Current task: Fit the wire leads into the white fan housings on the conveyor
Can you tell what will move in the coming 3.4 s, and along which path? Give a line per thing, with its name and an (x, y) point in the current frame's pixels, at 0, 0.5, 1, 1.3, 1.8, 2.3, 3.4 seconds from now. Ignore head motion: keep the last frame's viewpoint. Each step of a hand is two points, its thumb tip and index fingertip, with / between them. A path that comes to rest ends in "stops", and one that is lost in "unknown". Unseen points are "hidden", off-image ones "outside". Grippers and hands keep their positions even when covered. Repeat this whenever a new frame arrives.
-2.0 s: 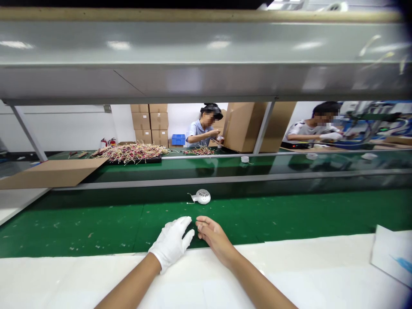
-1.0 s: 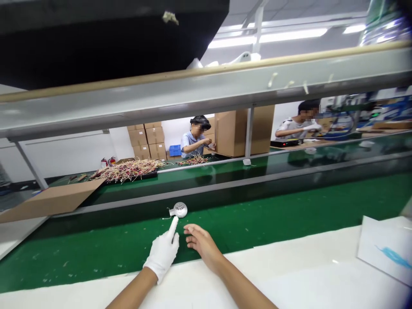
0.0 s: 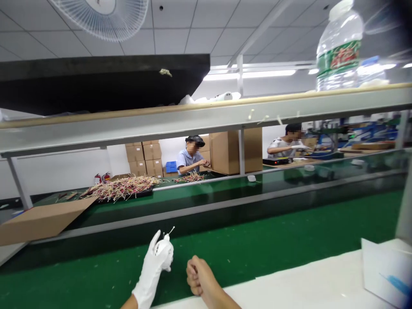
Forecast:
white round fan housing with wire leads: (165, 251) (150, 265) (151, 273) (152, 274) (155, 276) (157, 279) (156, 280)
left hand: (171, 243)/(160, 231) (168, 258)/(163, 247) (179, 280)/(165, 247) (180, 284)/(165, 246) (178, 285)/(168, 247) (178, 287)/(171, 248) (179, 288)/(174, 250)
right hand: (190, 259)/(195, 270) (190, 262)/(190, 256) (190, 254)/(187, 254) (189, 255)/(189, 253) (189, 256)/(188, 251) (190, 256)/(190, 248) (190, 259)/(186, 257)

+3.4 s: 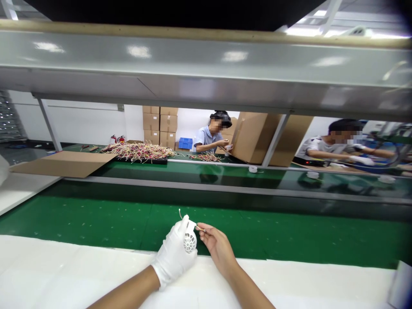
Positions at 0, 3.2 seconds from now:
right hand: (205, 227)/(200, 224) (198, 230)/(198, 222)

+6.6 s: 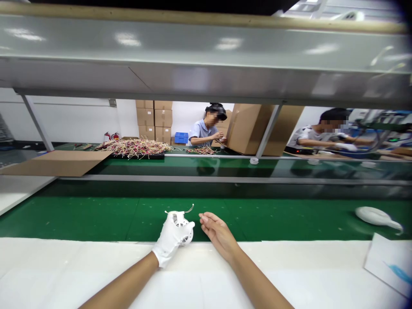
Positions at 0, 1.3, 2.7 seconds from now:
white round fan housing with wire leads: (182, 229) (186, 234) (192, 240)
left hand: (194, 221)/(184, 220) (197, 227)/(191, 221) (204, 238)/(198, 227)
right hand: (204, 217)/(204, 215) (204, 218)/(204, 214) (194, 221)/(196, 216)

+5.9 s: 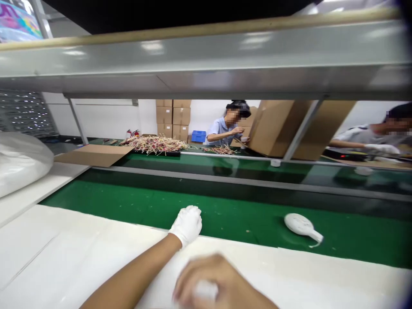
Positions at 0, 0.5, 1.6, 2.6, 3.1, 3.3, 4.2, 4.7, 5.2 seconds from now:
white round fan housing with wire leads: (299, 225) (299, 225) (299, 225) (299, 225) (299, 225) (299, 225) (299, 225) (208, 211) (197, 209)
left hand: (198, 216)/(200, 213) (201, 215)/(204, 208) (200, 215)/(203, 205) unknown
right hand: (191, 263)/(188, 270) (217, 213)/(215, 211) (215, 214)/(211, 213) (206, 225)/(203, 231) (208, 225)/(200, 223) (207, 224)/(202, 227) (205, 226)/(202, 227) (206, 226)/(202, 228) (214, 219)/(210, 216)

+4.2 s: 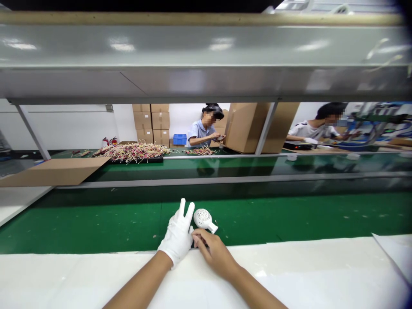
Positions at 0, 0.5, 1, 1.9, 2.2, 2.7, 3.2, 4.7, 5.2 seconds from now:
white round fan housing with wire leads: (203, 219) (196, 220) (185, 219) (182, 216) (184, 216) (193, 225) (194, 227) (196, 237) (199, 232)
left hand: (188, 228)/(192, 204) (196, 232)/(197, 208) (187, 223)/(183, 209) (190, 219)/(185, 209) (194, 223)/(180, 205) (199, 234)/(194, 213) (201, 234)/(201, 224) (200, 242)/(204, 228) (204, 240)/(204, 221)
right hand: (196, 238)/(192, 240) (196, 238)/(192, 240) (204, 227)/(199, 225) (203, 225)/(203, 224) (204, 226)/(204, 224) (207, 223)/(205, 221) (209, 222)/(205, 221) (204, 225)/(204, 219) (206, 223)/(203, 214)

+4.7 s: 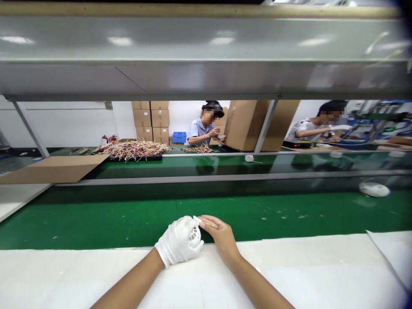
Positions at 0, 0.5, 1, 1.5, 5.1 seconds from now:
white round fan housing with wire leads: (194, 234) (196, 229) (196, 228) (196, 229) (182, 219)
left hand: (198, 239)/(202, 225) (201, 237)/(202, 218) (202, 241)/(196, 213) (197, 233)/(201, 225) (190, 214)/(184, 213)
right hand: (201, 222)/(201, 217) (204, 220)/(201, 212) (203, 221)/(199, 213) (206, 218)/(199, 214) (174, 286)/(166, 300)

